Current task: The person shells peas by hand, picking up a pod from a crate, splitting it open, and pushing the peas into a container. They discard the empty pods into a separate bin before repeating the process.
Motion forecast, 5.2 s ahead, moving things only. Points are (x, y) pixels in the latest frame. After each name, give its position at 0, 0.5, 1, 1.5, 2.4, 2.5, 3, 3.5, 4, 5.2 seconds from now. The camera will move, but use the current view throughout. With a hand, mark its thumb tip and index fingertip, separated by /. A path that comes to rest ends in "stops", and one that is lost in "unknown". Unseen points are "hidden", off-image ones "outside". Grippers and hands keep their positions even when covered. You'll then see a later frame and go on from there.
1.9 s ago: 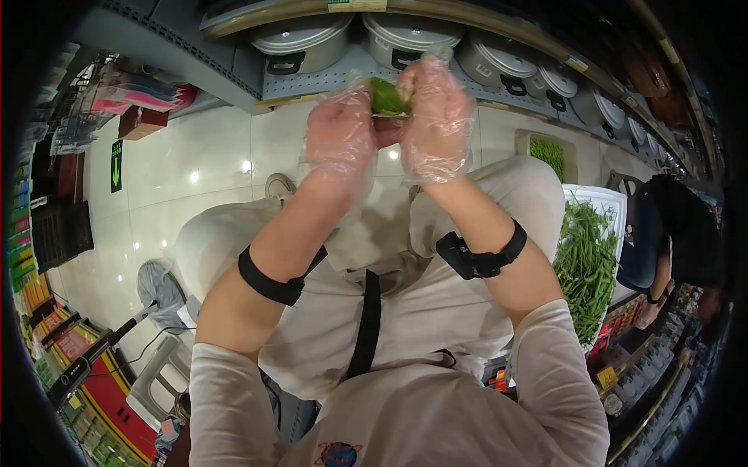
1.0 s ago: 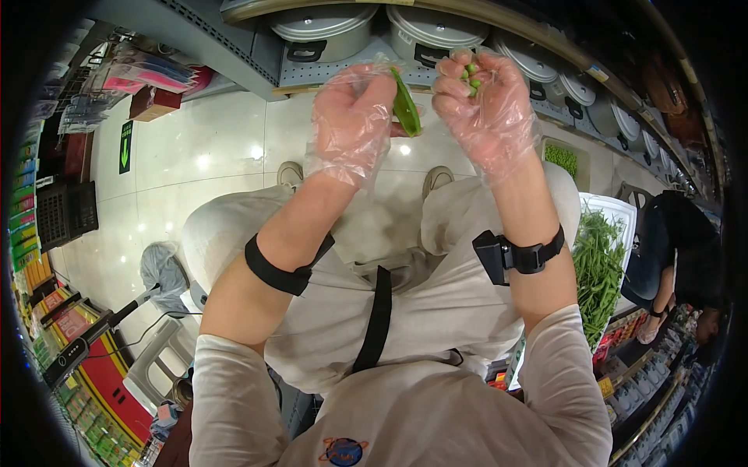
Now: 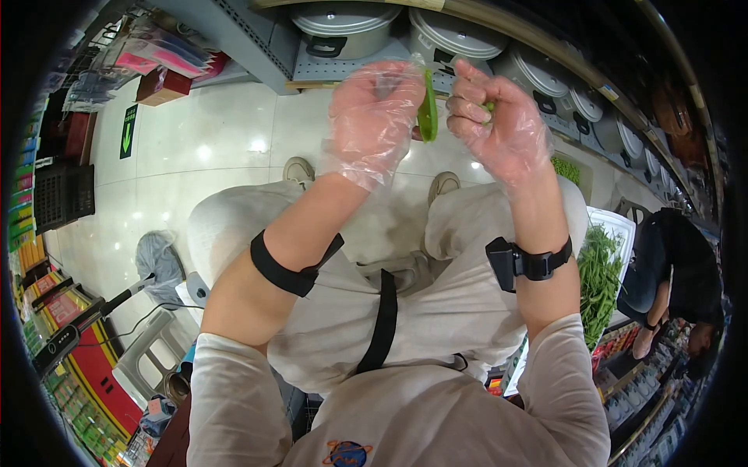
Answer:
green pea pod: (428, 106) (422, 101) (416, 96) (412, 94) (465, 78) (476, 87) (487, 97) (508, 107) (528, 143) hidden
left hand: (421, 80)/(411, 74) (413, 74)/(402, 69) (409, 68)/(398, 65) (408, 65)/(402, 63) (460, 83)/(454, 71) (467, 87)/(462, 78) (485, 98)/(482, 91) (506, 107)/(501, 98) (515, 139)/(527, 122) (482, 127)/(476, 99)
right hand: (479, 79)/(456, 65) (462, 82)/(437, 86) (449, 80)/(425, 87) (428, 90)/(423, 96) (608, 79)/(592, 67) (616, 105)/(607, 97) (610, 181)/(609, 176) (619, 177)/(617, 174) (557, 130)/(544, 125) (542, 293)/(543, 289)

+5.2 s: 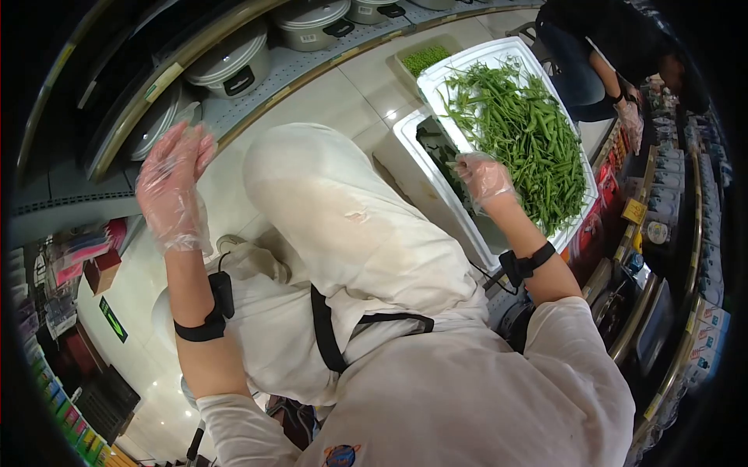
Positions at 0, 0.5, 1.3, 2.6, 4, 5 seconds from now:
left hand: (193, 137)/(186, 124) (221, 113)/(213, 107) (239, 88)/(232, 83) (233, 91)/(225, 87) (242, 107)/(234, 97) (205, 124)/(215, 125)
right hand: (463, 168)/(463, 163) (484, 141)/(484, 136) (496, 149)/(488, 138) (463, 20)/(463, 16) (555, 123)/(558, 144) (483, 118)/(493, 118)

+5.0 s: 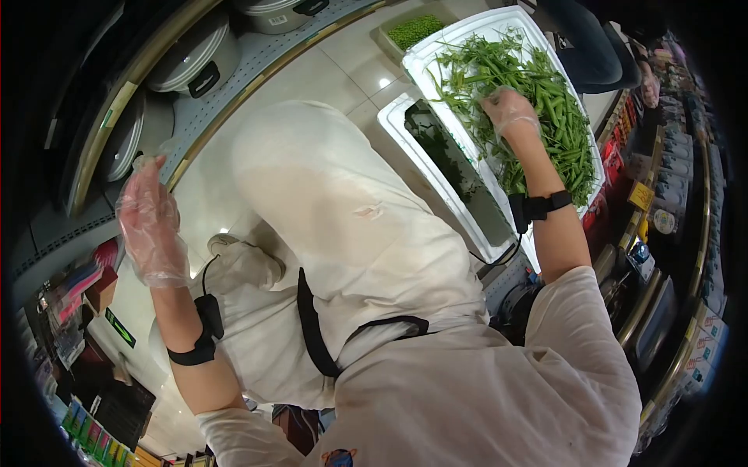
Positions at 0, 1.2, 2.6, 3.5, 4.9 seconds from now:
green pea pod: hidden hidden (113, 232) (136, 208) (90, 243)
left hand: (150, 167)/(165, 159) (142, 182)/(157, 173) (118, 246)/(106, 237) (134, 217)/(128, 210) (82, 254)/(86, 221)
right hand: (482, 100)/(493, 99) (520, 91)/(528, 91) (121, 213)/(114, 211) (141, 199)/(147, 196) (442, 132)/(441, 124)

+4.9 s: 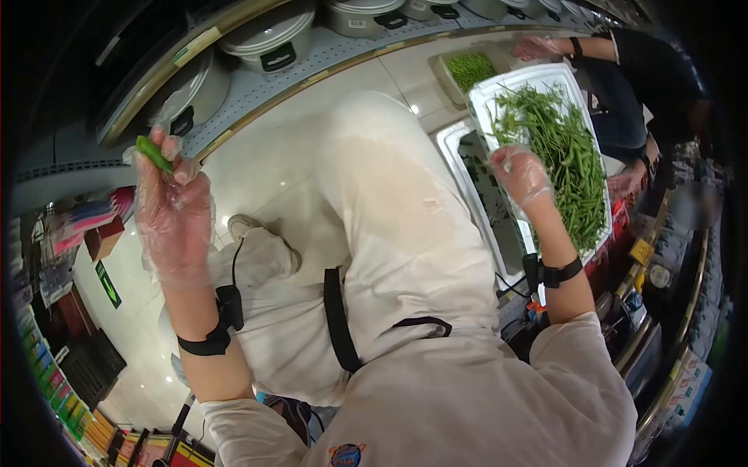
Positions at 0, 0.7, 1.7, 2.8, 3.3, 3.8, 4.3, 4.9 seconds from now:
green pea pod: (154, 155) (219, 148) (217, 150) (203, 147) (200, 146) (212, 143) (211, 143) (217, 151)
left hand: (138, 165)/(160, 130) (195, 147)/(224, 123) (209, 139)/(225, 137) (188, 153)/(217, 147) (187, 153)/(215, 142) (199, 145)/(228, 141) (198, 146)/(219, 130) (202, 145)/(220, 135)
right hand: (496, 162)/(495, 155) (428, 79)/(428, 70) (210, 132)/(202, 139) (203, 133)/(192, 137) (222, 134)/(201, 129) (221, 128)/(222, 118) (237, 80)/(218, 91) (211, 134)/(210, 126)

